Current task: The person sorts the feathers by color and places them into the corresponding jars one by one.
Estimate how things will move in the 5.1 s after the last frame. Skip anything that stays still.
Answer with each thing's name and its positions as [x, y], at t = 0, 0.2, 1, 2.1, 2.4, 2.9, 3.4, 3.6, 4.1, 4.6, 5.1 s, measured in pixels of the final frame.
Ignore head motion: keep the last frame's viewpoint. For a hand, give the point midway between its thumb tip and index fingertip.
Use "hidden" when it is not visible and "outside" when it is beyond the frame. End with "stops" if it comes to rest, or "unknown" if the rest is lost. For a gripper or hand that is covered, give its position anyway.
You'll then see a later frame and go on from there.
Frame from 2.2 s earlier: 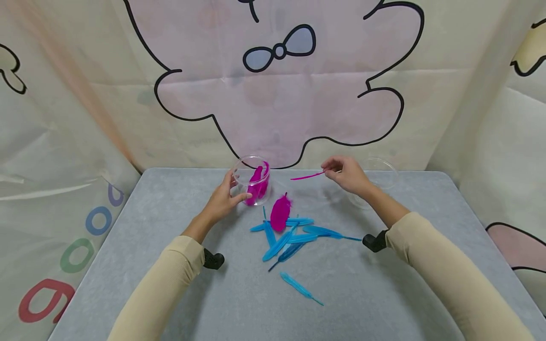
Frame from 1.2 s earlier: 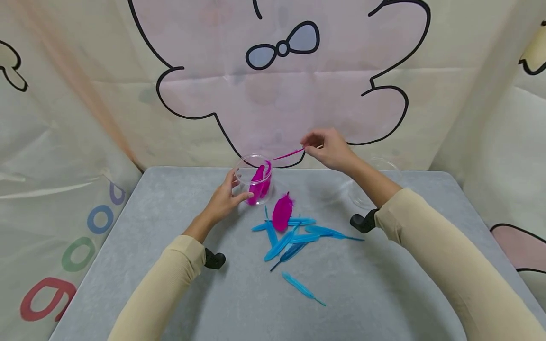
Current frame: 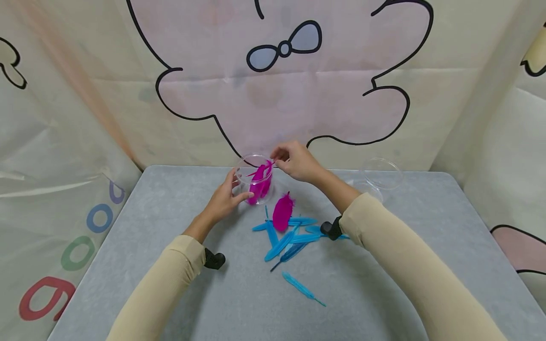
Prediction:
broad magenta feather: [283, 213] [283, 213] [283, 213] [283, 214] [283, 214] [283, 214] [284, 216] [284, 215] [289, 206] [292, 189] [293, 172]
right hand: [276, 162] [273, 166] [280, 170] [292, 195] [291, 198] [291, 198] [292, 198] [292, 196] [293, 185] [298, 167] [300, 149]

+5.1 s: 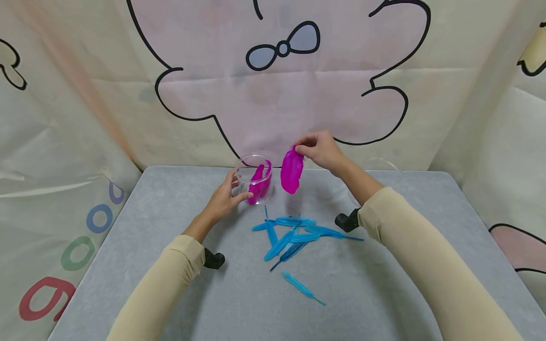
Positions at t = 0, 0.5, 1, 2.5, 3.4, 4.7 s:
broad magenta feather: [292, 170] [285, 159] [275, 147] [261, 178] stops
right hand: [298, 147] [295, 137] [290, 130] [265, 162] [346, 152] [388, 165]

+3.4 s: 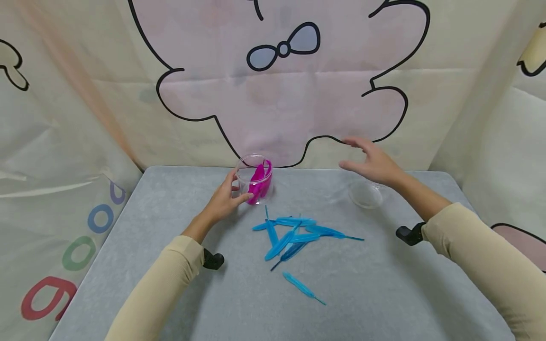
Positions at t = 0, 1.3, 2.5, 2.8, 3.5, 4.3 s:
clear plastic jar: [373, 185] [372, 183] [364, 193] stops
blue feather: [271, 231] [271, 231] [271, 231] [272, 231] [283, 231] [280, 231]
left hand: [249, 181] [244, 185] [271, 208] [273, 209] [276, 211] [280, 202]
right hand: [346, 152] [388, 165] [373, 182] stops

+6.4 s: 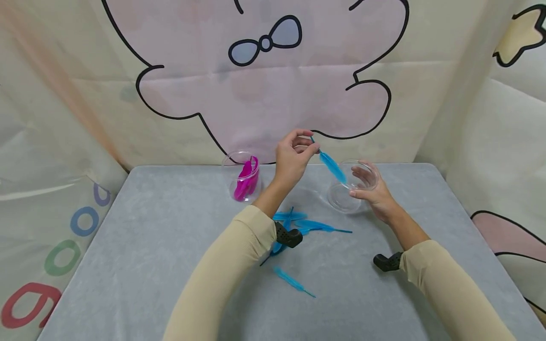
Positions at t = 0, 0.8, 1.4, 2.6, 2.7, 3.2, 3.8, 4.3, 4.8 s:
blue feather: [331, 165] [351, 171] [355, 180] [348, 195] stops
blue feather: [288, 222] [288, 222] [288, 222] [288, 222] [288, 222] [288, 222] [284, 236] [279, 233] [275, 228]
left hand: [321, 139] [345, 151] [353, 164] [320, 178] [313, 183] [300, 201] [300, 206] [300, 207] [298, 203]

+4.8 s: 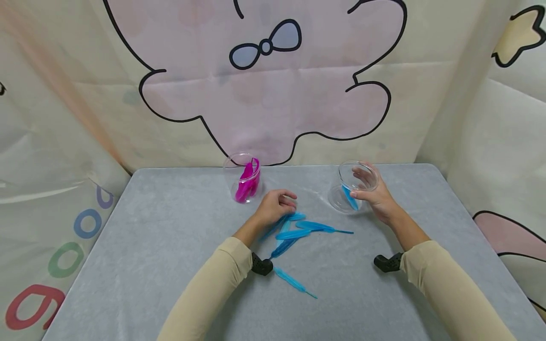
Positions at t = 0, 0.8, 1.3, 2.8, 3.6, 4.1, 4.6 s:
blue feather: [275, 228] [294, 220] [309, 209] [345, 161] [355, 180] [357, 188] [353, 196]
left hand: [300, 204] [308, 189] [317, 175] [335, 135] [355, 157] [359, 167] [358, 170]

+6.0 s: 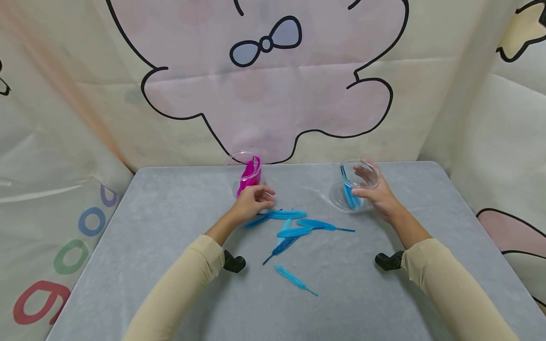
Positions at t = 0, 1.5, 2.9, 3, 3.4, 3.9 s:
blue feather: [286, 215] [286, 213] [312, 179] [313, 175] [324, 166] [339, 165]
left hand: [277, 199] [267, 210] [293, 178] [294, 174] [305, 164] [322, 160]

